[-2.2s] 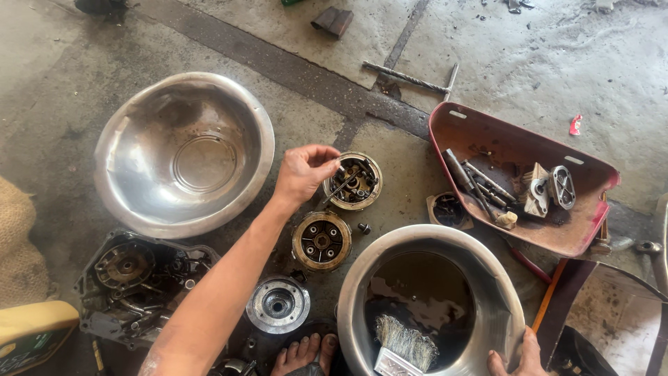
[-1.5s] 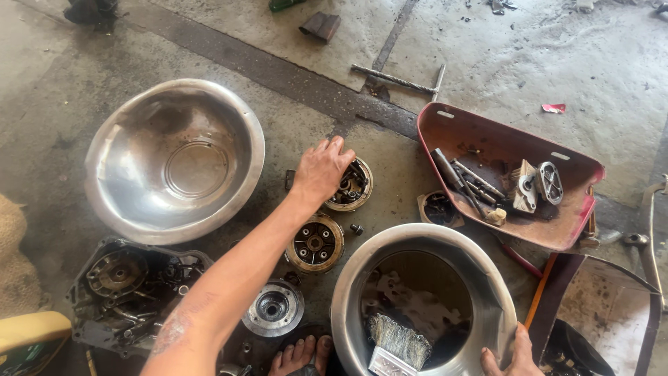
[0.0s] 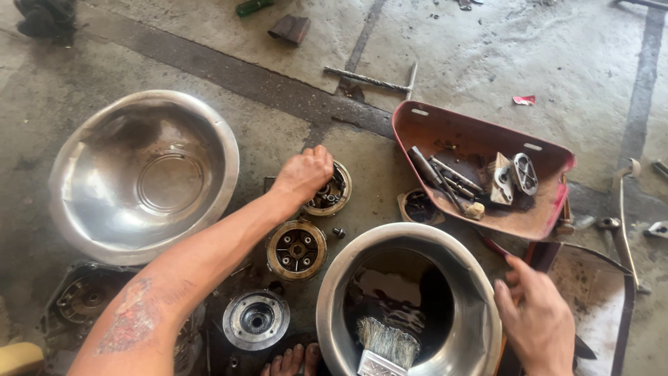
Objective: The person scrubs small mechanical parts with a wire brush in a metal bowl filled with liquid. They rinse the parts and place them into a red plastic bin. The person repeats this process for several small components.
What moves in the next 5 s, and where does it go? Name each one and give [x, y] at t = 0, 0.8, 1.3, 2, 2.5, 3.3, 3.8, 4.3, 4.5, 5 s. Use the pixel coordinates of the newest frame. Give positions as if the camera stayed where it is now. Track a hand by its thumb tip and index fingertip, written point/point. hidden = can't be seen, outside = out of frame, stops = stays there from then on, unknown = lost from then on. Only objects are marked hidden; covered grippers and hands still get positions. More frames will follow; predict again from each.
handful of small nuts and washers: [326, 175] [323, 169] [324, 169] [309, 165] [320, 167] [327, 172] [311, 166] [338, 230] [399, 298] [416, 332]
left hand: [309, 166]/[316, 158] [308, 169]/[321, 158] [313, 158]/[323, 154] [307, 163]/[308, 159] [314, 171]/[317, 161] [320, 162]/[320, 169] [316, 166]/[312, 166] [333, 229]/[345, 223] [390, 299]/[405, 288] [405, 342]/[430, 317]
right hand: [499, 287]/[511, 261] [463, 319]/[467, 291] [460, 327]/[463, 300] [463, 331]/[466, 305] [465, 335]/[467, 306] [464, 335]/[466, 305] [467, 337]/[470, 309] [439, 337]/[443, 318] [416, 345]/[418, 321] [434, 324]/[411, 312]

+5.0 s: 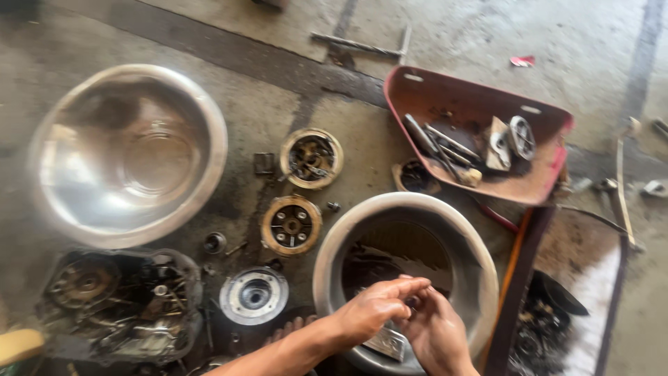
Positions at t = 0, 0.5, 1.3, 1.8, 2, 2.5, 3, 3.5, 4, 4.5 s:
long thin bolt: [295, 169] [295, 169] [295, 169] [295, 169] [295, 169] [295, 169] [303, 177] [309, 181] stops
handful of small nuts and washers: [413, 301] [424, 314] [425, 319] [428, 321] [426, 322] [431, 325] [430, 325] [445, 319] [452, 323] [455, 323]
left hand: [404, 310]/[428, 285] [327, 185]/[325, 162] [321, 180]/[319, 172] [309, 151]/[312, 143] [304, 149]/[310, 137] [295, 144]/[299, 130] [299, 179]/[279, 163] [297, 169]/[287, 145] [303, 179]/[293, 158] [310, 167]/[311, 144]
right hand: [431, 292]/[408, 282] [430, 300]/[420, 292] [427, 307]/[421, 299] [432, 311]/[424, 301] [431, 311]/[424, 302] [436, 314]/[427, 304] [434, 317]/[427, 306] [448, 308]/[440, 297] [453, 306]/[443, 294] [455, 308]/[446, 296]

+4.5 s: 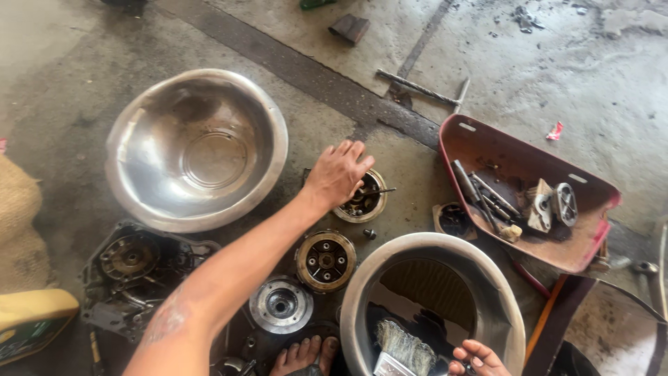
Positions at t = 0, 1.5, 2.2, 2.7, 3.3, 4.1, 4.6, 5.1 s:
handful of small nuts and washers: [469, 367] [468, 370] [467, 369] [468, 368] [466, 367] [463, 367] [457, 363] [445, 360]
left hand: [359, 183]/[365, 162] [360, 174]/[364, 167] [366, 176]/[369, 173] [356, 164]/[356, 162] [362, 167]/[361, 167] [362, 166]/[359, 170] [361, 183]/[359, 172] [394, 242]/[399, 232]
right hand: [471, 351]/[463, 337] [477, 361]/[470, 348] [475, 360]/[468, 347] [479, 362]/[472, 348] [476, 358]/[469, 345] [471, 357]/[464, 343] [465, 354]/[458, 340] [454, 344]/[442, 336]

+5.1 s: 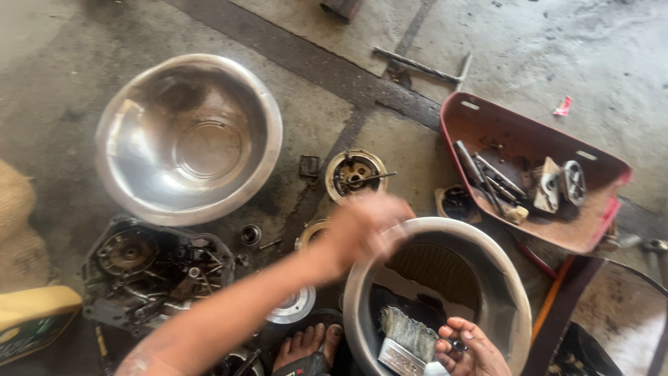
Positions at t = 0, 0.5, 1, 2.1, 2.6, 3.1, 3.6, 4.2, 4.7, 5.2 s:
handful of small nuts and washers: [457, 346] [452, 349] [451, 343] [444, 333] [443, 336] [450, 338] [457, 339] [454, 342] [454, 342] [453, 349]
left hand: [402, 232]/[407, 222] [391, 240]/[393, 228] [353, 180]/[349, 167] [364, 153]/[369, 167] [351, 182]/[340, 154] [342, 145]/[344, 141] [351, 146]/[363, 148] [353, 144]/[359, 145] [336, 176]/[343, 174] [335, 168]/[333, 168]
right hand: [466, 330]/[454, 322] [461, 339]/[451, 334] [459, 328]/[447, 329] [450, 323]/[440, 321] [450, 327]/[439, 322] [458, 329]/[445, 325] [456, 331]/[446, 325] [453, 336]/[446, 327] [456, 340]/[449, 330] [456, 343]/[448, 332]

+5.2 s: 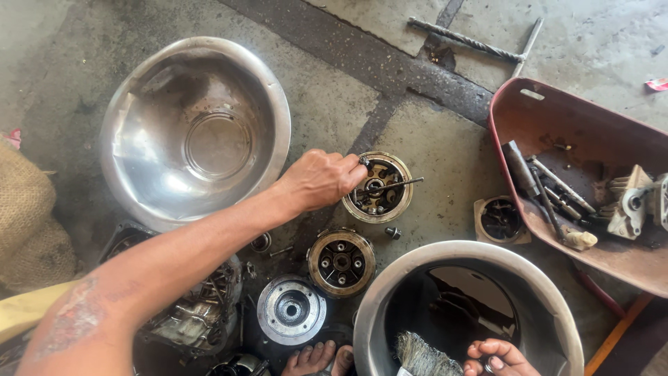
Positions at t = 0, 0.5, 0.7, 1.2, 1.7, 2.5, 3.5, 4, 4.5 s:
long thin bolt: [398, 184] [398, 184] [398, 184] [398, 184] [398, 184] [398, 184] [398, 184] [398, 184] [395, 160]
handful of small nuts and washers: [488, 367] [485, 367] [481, 365] [461, 363] [449, 366] [460, 371] [445, 368] [454, 368] [467, 368]
left hand: [352, 172]/[350, 171] [369, 185]/[366, 184] [371, 189]/[367, 188] [440, 339]/[443, 328] [362, 211]/[369, 209] [352, 182]/[347, 180] [424, 324]/[426, 316] [361, 181]/[359, 182] [365, 175]/[359, 174]
right hand: [493, 361]/[486, 347] [488, 363]/[481, 350] [489, 361]/[482, 348] [468, 354]/[453, 345] [461, 356]/[444, 348] [468, 361]/[454, 350] [454, 356]/[437, 349] [464, 359]/[450, 352] [479, 361]/[464, 350]

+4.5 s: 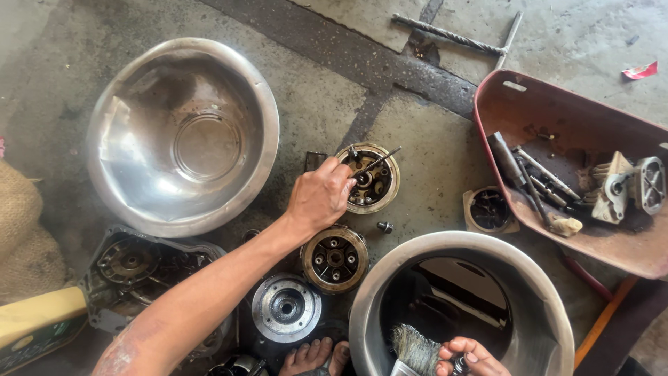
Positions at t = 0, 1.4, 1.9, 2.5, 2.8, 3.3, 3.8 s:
long thin bolt: [378, 162] hidden hidden [326, 220] stops
handful of small nuts and washers: [459, 364] [457, 359] [458, 359] [464, 360] [466, 358] [472, 359] [471, 359]
left hand: [350, 177]/[344, 177] [334, 173]/[319, 152] [398, 199]/[373, 192] [353, 162]/[359, 138] [326, 178]/[393, 153] [338, 203]/[379, 138] [380, 161]/[374, 139]

